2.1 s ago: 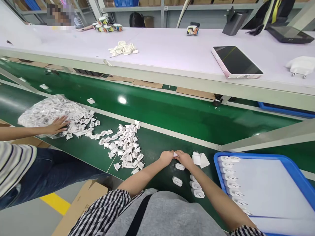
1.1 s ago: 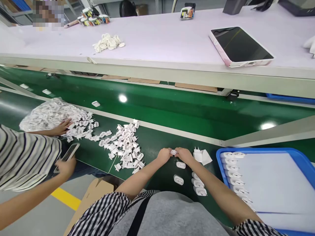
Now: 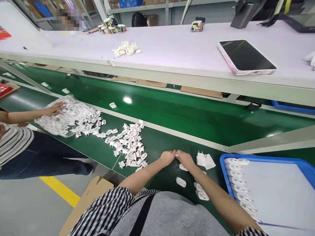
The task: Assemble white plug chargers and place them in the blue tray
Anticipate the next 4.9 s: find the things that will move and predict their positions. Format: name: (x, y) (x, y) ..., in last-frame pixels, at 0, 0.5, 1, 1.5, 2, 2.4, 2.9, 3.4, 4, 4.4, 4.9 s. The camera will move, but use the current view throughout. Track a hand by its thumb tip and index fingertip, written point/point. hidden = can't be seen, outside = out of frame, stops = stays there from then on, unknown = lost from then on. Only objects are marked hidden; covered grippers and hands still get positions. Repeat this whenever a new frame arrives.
white plug charger: (177, 155) (178, 154) (178, 158) (194, 161) stops
white charger body: (113, 105) (113, 105) (113, 105) (113, 105) (113, 105) (137, 104) (167, 141) (165, 145) (167, 146) (166, 145) (168, 147)
white two-pin plug cap: (201, 159) (201, 159) (201, 159) (194, 152) (188, 145) (181, 146) (173, 148) hidden hidden hidden hidden
left hand: (174, 156)/(175, 152) (175, 157)/(175, 157) (169, 154)/(169, 150) (149, 129)/(151, 127) (160, 118)/(160, 114) (138, 111)/(138, 109) (171, 152)/(172, 147) (168, 152)/(170, 147) (168, 151)/(168, 150) (169, 150)/(167, 147) (167, 150)/(167, 151)
right hand: (177, 156)/(177, 154) (178, 156)/(177, 156) (183, 159)/(181, 158) (190, 150)/(189, 147) (187, 143)/(185, 144) unknown

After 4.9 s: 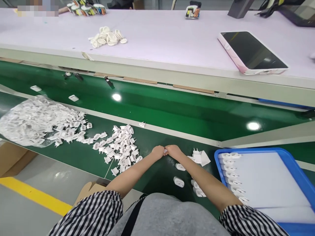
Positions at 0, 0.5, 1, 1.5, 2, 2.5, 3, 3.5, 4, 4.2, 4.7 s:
white plug charger: (191, 159) (191, 159) (191, 163) (196, 165) (195, 167) (198, 171) (198, 171) (198, 171) (198, 171) (198, 171) (197, 166)
white charger body: (165, 151) (177, 157) (190, 158) (193, 159) (188, 161) (185, 160) (183, 159) stops
white plug charger: (197, 156) (197, 155) (194, 157) (203, 160) (202, 160) (205, 161) (204, 162) (204, 164) (198, 167) (200, 167) (204, 168)
left hand: (163, 153)/(163, 153) (176, 160)/(176, 154) (189, 167)/(191, 152) (195, 170)/(198, 156) (191, 171)/(192, 158) (196, 170)/(198, 162) (200, 168)/(203, 167) (203, 208)/(193, 181) (204, 203)/(188, 171) (197, 185)/(185, 168) (196, 169)/(194, 161)
right hand: (167, 152)/(165, 153) (196, 158)/(199, 155) (195, 166)/(195, 154) (205, 168)/(204, 160) (202, 165)/(202, 160) (206, 166)/(207, 161) (206, 167)/(205, 161) (207, 160)/(201, 160) (201, 159)/(195, 164) (205, 160)/(198, 165) (213, 161)/(204, 160)

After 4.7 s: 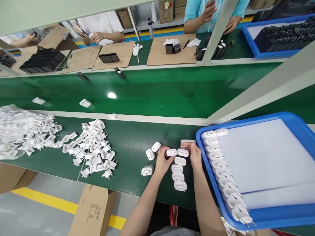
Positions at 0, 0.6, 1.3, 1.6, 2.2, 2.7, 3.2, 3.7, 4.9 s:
white plug charger: (171, 152) (179, 161) (179, 161) (181, 163) (260, 160) (228, 156) (228, 156) (228, 156) hidden
white plug charger: (150, 155) (150, 155) (150, 155) (150, 155) (150, 155) (150, 155) (150, 155) (150, 155) (157, 160)
white plug charger: (147, 170) (147, 170) (147, 170) (147, 170) (147, 170) (147, 170) (147, 170) (151, 173) (155, 167)
white charger body: (156, 146) (156, 146) (156, 146) (156, 146) (156, 146) (156, 146) (156, 146) (156, 146) (159, 152)
white plug charger: (183, 153) (183, 154) (178, 154) (180, 155) (257, 150) (225, 148) (225, 148) (225, 148) hidden
row of white chargers: (179, 174) (179, 174) (181, 176) (183, 179) (266, 181) (241, 175) (233, 168) stops
left hand: (172, 155)/(170, 147) (174, 182)/(167, 160) (182, 191)/(175, 158) (184, 195)/(174, 159) (267, 200)/(257, 159) (255, 201)/(251, 171) (136, 164)/(136, 159) (153, 177)/(150, 169) (156, 171)/(159, 150)
right hand: (191, 142)/(182, 143) (193, 142)/(182, 137) (185, 141)/(176, 145) (188, 140)/(179, 144) (279, 135)/(263, 139) (243, 133)/(234, 135) (234, 133)/(226, 128) (232, 133)/(223, 130) (161, 169)/(160, 148)

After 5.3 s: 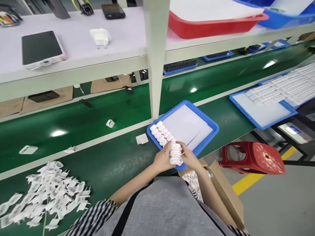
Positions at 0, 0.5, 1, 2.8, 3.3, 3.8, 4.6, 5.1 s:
white plug charger: (176, 154) (187, 152) (185, 153) hidden hidden hidden hidden hidden
white plug charger: (176, 161) (190, 156) (188, 157) hidden hidden hidden hidden hidden
white charger body: (110, 123) (110, 123) (110, 123) (110, 123) (110, 123) (141, 161) (142, 160) (144, 163)
white two-pin plug cap: hidden hidden hidden (57, 180) (107, 169) (125, 167) hidden hidden
left hand: (175, 163)/(171, 142) (191, 160)/(187, 144) (142, 144)/(138, 142) (58, 181)/(56, 177) (106, 174)/(103, 164) (123, 172)/(125, 166) stops
right hand: (182, 155)/(175, 142) (191, 152)/(181, 144) (185, 144)/(181, 146) unknown

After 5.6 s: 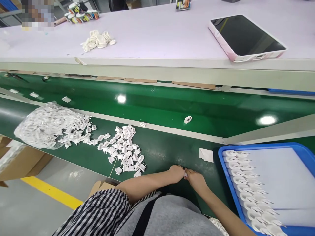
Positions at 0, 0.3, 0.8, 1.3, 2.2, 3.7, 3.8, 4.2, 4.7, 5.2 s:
left hand: (181, 174)/(183, 173) (182, 173)/(182, 170) (182, 173)/(182, 171) (182, 175)/(182, 171) (182, 177)/(184, 171) (181, 177)/(182, 175) (182, 178)/(182, 175) (182, 178)/(182, 175) (158, 147)/(158, 145) (153, 140)/(154, 137)
right hand: (188, 175)/(183, 169) (186, 174)/(183, 170) (186, 175)/(183, 170) (193, 163)/(189, 155) (191, 178)/(186, 164) (186, 178)/(182, 172) (186, 178)/(182, 172) (186, 178)/(182, 173) (189, 180)/(186, 168) (185, 173)/(184, 163)

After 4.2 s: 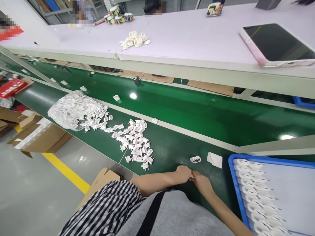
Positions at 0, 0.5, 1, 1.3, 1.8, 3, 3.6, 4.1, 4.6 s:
white two-pin plug cap: hidden hidden (164, 135) (193, 163) (202, 170) (201, 166) (197, 158) hidden hidden
left hand: (188, 176)/(187, 174) (167, 143)/(168, 141) (164, 136)/(165, 133) (193, 161)/(193, 163) (194, 160)/(194, 159) (197, 168)/(199, 163) (191, 158)/(195, 152) (193, 159)/(195, 155) (191, 158)/(191, 159)
right hand: (192, 177)/(188, 172) (195, 180)/(192, 167) (192, 171)/(192, 161) (194, 168)/(194, 161) (208, 166)/(201, 161) (199, 168)/(198, 163) (198, 160)/(196, 156) (195, 160)/(195, 155) (196, 160)/(195, 158)

